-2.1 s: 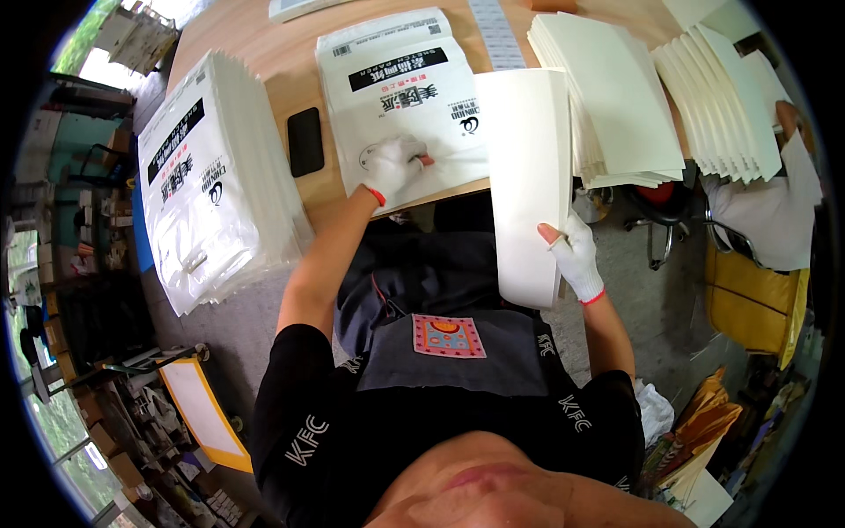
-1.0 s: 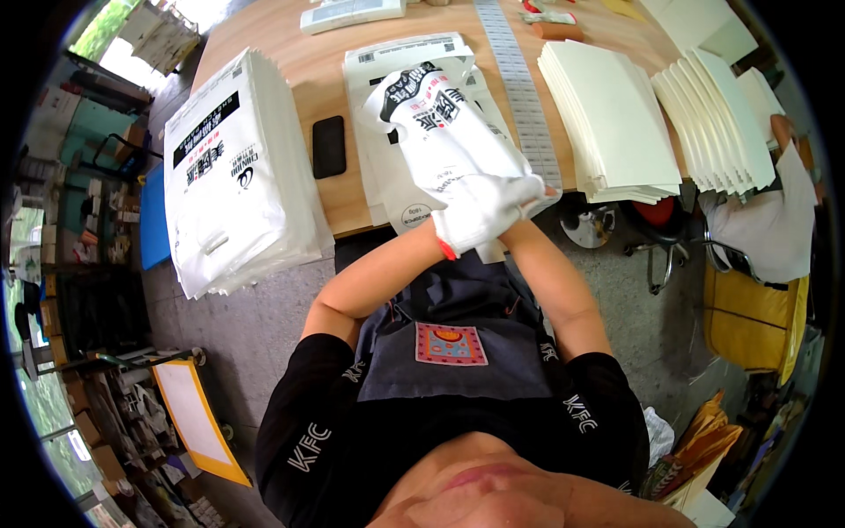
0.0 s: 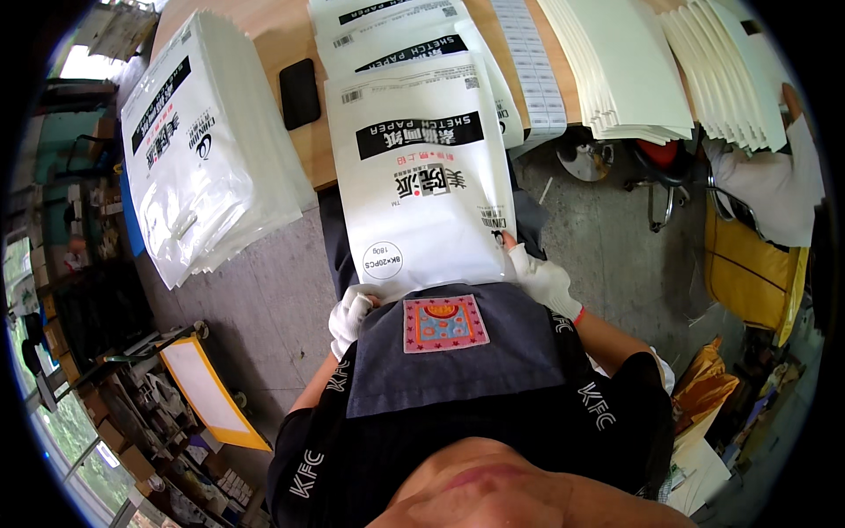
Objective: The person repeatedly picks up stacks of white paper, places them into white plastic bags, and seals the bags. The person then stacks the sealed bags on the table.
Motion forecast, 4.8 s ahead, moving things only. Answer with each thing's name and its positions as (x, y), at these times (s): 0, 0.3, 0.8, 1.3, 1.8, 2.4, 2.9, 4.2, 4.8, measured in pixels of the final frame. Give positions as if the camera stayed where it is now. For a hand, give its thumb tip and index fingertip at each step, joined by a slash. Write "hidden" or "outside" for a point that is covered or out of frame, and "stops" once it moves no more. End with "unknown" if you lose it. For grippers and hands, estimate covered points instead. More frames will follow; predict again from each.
white printed plastic bag: (422, 174) (415, 130) (414, 134) (416, 134) (410, 135) (417, 135) (401, 125) (169, 138) (169, 138)
stack of empty printed plastic bags: (409, 40) (409, 40) (409, 40) (409, 40) (409, 40) (409, 40) (409, 40) (416, 82) (421, 55)
long strip of labels: (531, 63) (531, 63) (522, 72) (534, 88) (555, 77) stops
small label sticker: hidden hidden hidden (552, 191) (417, 89) (369, 60) hidden hidden hidden
left hand: (384, 303)/(372, 306) (370, 234)/(370, 234) (433, 205)/(443, 194) (535, 176)/(541, 180) (405, 185)/(393, 168) (377, 209)/(375, 205) (337, 185)/(321, 159) (392, 192)/(374, 180) outside
right hand: (510, 277)/(507, 236) (514, 194)/(509, 157) (539, 150)/(548, 134) (558, 202)/(565, 192) (428, 90)/(422, 90) (367, 53)/(372, 42) (478, 176)/(468, 176) (503, 147)/(496, 142) (515, 52)/(481, 45)

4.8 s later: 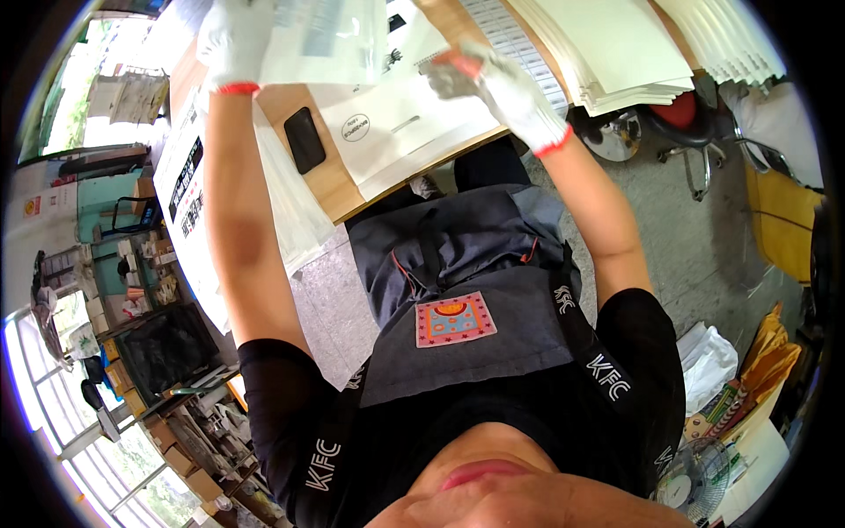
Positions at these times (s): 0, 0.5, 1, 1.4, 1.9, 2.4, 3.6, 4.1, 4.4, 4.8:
stack of empty printed plastic bags: (389, 86) (384, 90) (374, 85) (381, 79) (373, 69) (380, 82) (391, 407) (254, 423) (402, 387) (330, 396)
left hand: outside (407, 155)/(404, 124) (367, 121)/(376, 118) (410, 142)/(399, 118) (380, 113)/(380, 111) (391, 105)/(387, 92) (379, 404)/(378, 404) (314, 419)/(309, 413) (388, 379)/(385, 375) (355, 421)/(364, 418)
right hand: (462, 59)/(434, 61) (518, 174)/(506, 178) (493, 170)/(481, 174) (440, 124)/(433, 123) (459, 106)/(455, 94) (430, 115)/(424, 118) (414, 220)/(414, 234) (381, 233)/(385, 241) (404, 211)/(408, 220) (397, 227)/(403, 236)

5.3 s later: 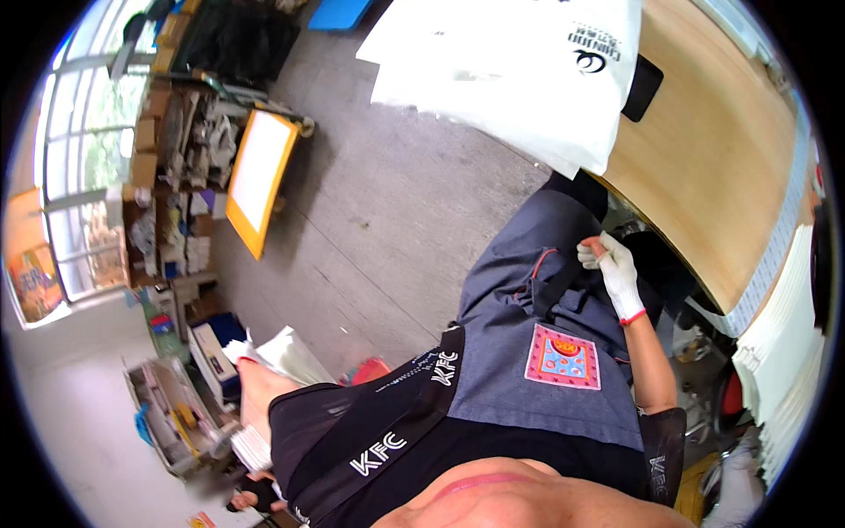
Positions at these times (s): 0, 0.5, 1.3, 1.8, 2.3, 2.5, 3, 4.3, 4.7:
stack of empty printed plastic bags: (291, 359) (349, 112) (290, 349) (347, 127) (309, 292) (334, 311) (695, 193) (716, 144) (713, 153)
left hand: (267, 334)/(265, 341) (303, 97)/(318, 98) (263, 314)/(256, 320) (282, 111)/(294, 106) (295, 267)/(302, 259) (291, 317)/(291, 299) unknown
right hand: (595, 242)/(584, 248) (626, 256)/(619, 255) (585, 259)/(581, 261) (626, 257)/(620, 255) (604, 260)/(603, 257) (602, 266)/(600, 259) (665, 335)/(663, 326) outside (747, 173)/(761, 179)

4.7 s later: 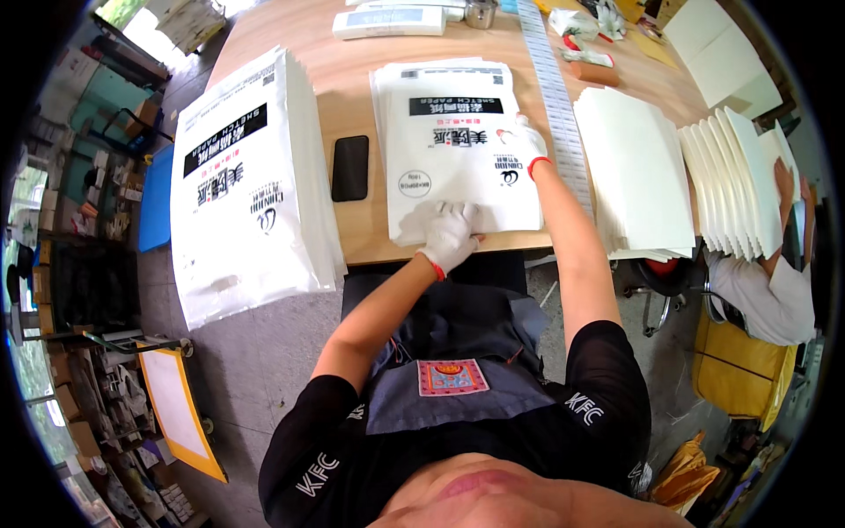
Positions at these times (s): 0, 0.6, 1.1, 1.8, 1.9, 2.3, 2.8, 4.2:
stack of white paper: hidden (649, 180) (646, 182) (584, 231) (593, 240) (572, 244) (487, 221) hidden
white printed plastic bag: (459, 152) (454, 155) (476, 168) (476, 168) (476, 168) (456, 162) (458, 152) (457, 220)
left hand: (479, 235)/(472, 210) (460, 230)/(462, 204) (528, 247)/(530, 222) (542, 245)/(541, 226) (556, 288)/(558, 237) (454, 213)/(447, 198) (445, 137)/(461, 121) (473, 298)/(480, 291)
right hand: (499, 132)/(516, 121) (597, 228)/(600, 212) (630, 235)/(636, 225) (603, 265)/(603, 244) (580, 260)/(588, 239) (582, 266)/(577, 248) (519, 273)/(533, 262) (530, 255)/(533, 238)

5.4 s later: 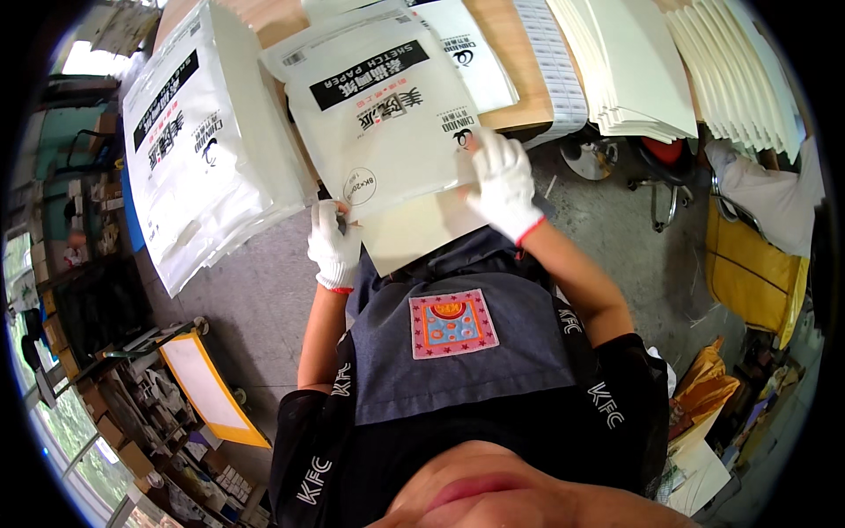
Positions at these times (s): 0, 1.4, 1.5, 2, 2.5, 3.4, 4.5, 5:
long strip of labels: (554, 63) (554, 63) (554, 63) (554, 63) (545, 71) (539, 37) outside outside
white printed plastic bag: (380, 112) (388, 92) (388, 93) (425, 90) (418, 89) (418, 89) (417, 95) (403, 90)
small label sticker: hidden hidden hidden hidden hidden (552, 163) (360, 26) hidden
left hand: (352, 223)/(343, 216) (401, 202)/(407, 195) (433, 177)/(440, 174) (423, 163)/(420, 143) (510, 184)/(508, 155) (542, 151)/(543, 154) (381, 192)/(382, 185) (365, 178)/(372, 177)
right hand: (475, 185)/(488, 154) (450, 95)/(453, 98) (448, 98)/(450, 100) (527, 180)/(521, 170) (555, 150)/(548, 142) (561, 177)/(573, 173) (360, 26)/(365, 24) (419, 28)/(428, 26)

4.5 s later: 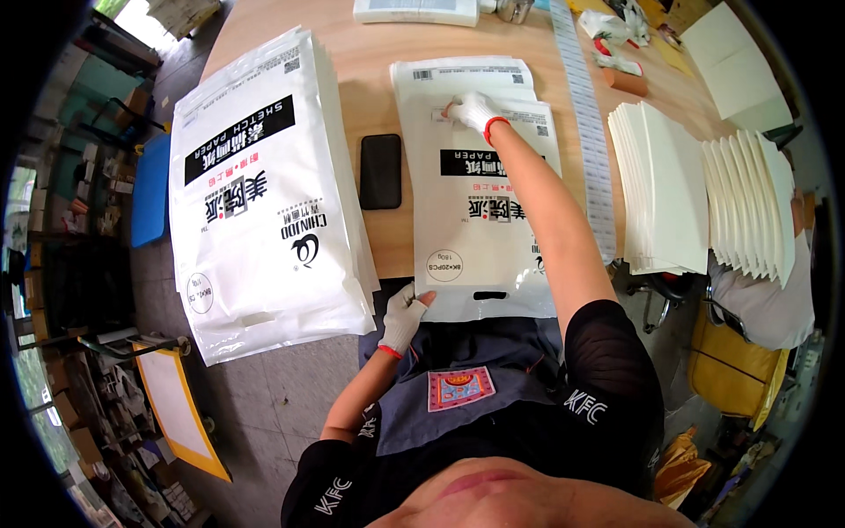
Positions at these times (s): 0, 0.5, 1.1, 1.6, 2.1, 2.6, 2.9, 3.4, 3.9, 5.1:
white printed plastic bag: (486, 209) (484, 209) (292, 160) (259, 195) stops
stack of white paper: hidden hidden hidden (686, 236) (682, 235) (670, 291) (650, 285) (643, 287) (580, 275) (515, 360)
white printed plastic bag: hidden hidden (493, 164) (493, 164) (493, 164) (493, 164) (493, 164) (489, 160) (512, 166) (486, 246)
left hand: (432, 295)/(432, 286) (427, 284)/(431, 281) (213, 330)/(180, 318) (260, 312)/(257, 305) (519, 277)/(520, 269) (591, 257)/(589, 250) (582, 282)/(580, 242) (489, 227)/(479, 217) (509, 147)/(524, 128) (437, 333)/(443, 321)
right hand: (444, 116)/(446, 113) (505, 143)/(511, 140) (428, 214)/(416, 218) (465, 259)/(456, 252) (648, 240)/(658, 239) (629, 317)/(639, 292) (604, 290)/(608, 265) (604, 303)/(607, 280) (577, 308)/(587, 295) (551, 313)/(559, 300)

